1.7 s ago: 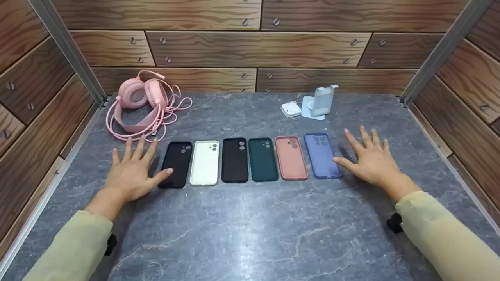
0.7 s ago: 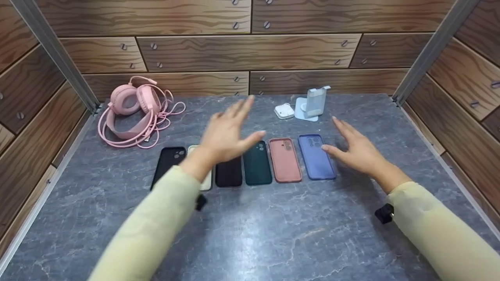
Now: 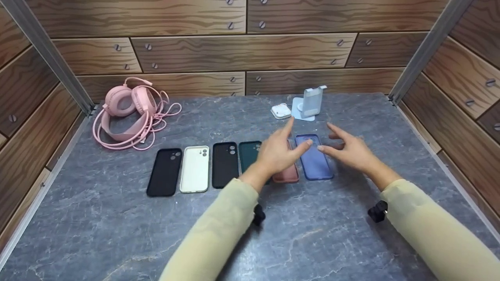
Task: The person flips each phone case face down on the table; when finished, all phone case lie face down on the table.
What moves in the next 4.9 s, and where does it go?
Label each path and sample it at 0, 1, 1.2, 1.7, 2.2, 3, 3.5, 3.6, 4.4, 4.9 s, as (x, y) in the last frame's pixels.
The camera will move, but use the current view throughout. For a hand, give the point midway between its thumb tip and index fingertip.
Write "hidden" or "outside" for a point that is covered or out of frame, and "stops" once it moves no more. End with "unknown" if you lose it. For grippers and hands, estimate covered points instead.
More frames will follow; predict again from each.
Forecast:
left hand: (307, 132) (311, 151) (312, 154) (311, 159) (311, 160) (318, 163) (316, 166) (316, 166) (323, 150) (321, 151)
right hand: (328, 138) (326, 150) (325, 152) (325, 154) (326, 152) (329, 152) (329, 150) (328, 149) (330, 147) (326, 145)

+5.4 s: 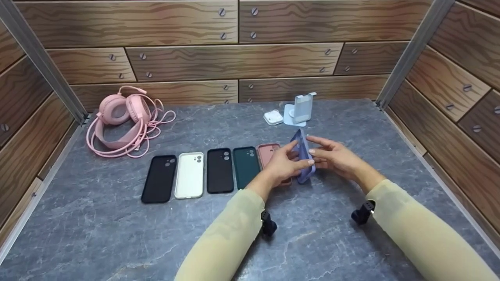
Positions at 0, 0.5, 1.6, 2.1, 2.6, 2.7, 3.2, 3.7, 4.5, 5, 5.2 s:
left hand: (311, 154) (310, 154) (303, 155) (301, 156) (299, 153) (299, 154) (300, 155) (302, 153) (303, 157) stops

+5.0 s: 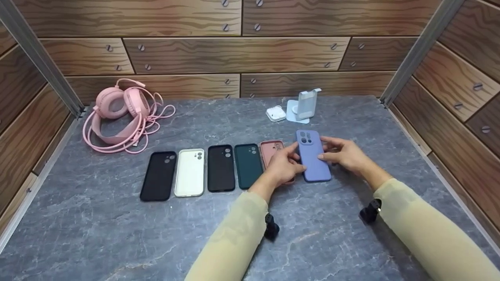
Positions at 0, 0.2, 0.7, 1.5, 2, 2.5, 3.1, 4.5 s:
left hand: (307, 157) (307, 158) (308, 160) (309, 161) (309, 162) (310, 163) (306, 155) (274, 159)
right hand: (324, 150) (325, 151) (326, 153) (326, 153) (325, 154) (326, 157) (327, 156) (292, 162)

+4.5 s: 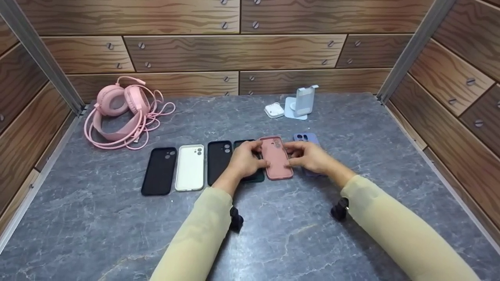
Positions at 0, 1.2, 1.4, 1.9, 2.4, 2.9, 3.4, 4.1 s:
left hand: (273, 155) (274, 156) (274, 156) (274, 156) (274, 156) (275, 158) (276, 160) (284, 153)

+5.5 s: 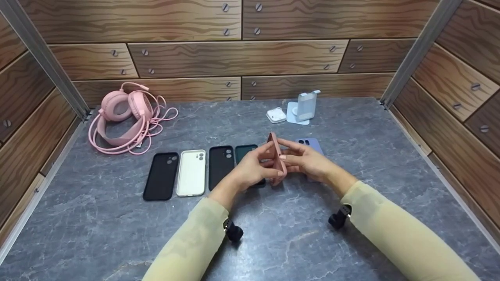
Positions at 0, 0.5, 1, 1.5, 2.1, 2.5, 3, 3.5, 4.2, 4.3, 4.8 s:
left hand: (285, 160) (285, 159) (283, 156) (279, 157) (273, 159) (270, 160) (271, 161) (272, 160) (278, 153) stops
right hand: (284, 152) (284, 152) (282, 153) (279, 155) (277, 161) (277, 160) (279, 159) (286, 157) (293, 151) stops

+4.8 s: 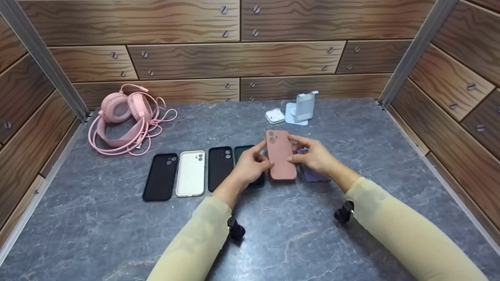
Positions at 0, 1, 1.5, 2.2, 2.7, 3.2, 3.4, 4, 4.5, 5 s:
left hand: (277, 154) (277, 157) (277, 157) (279, 159) (281, 164) (282, 167) (283, 168) (282, 167) (272, 156) (250, 157)
right hand: (294, 151) (294, 153) (295, 153) (295, 155) (295, 155) (295, 156) (295, 157) (295, 159) (294, 156) (277, 155)

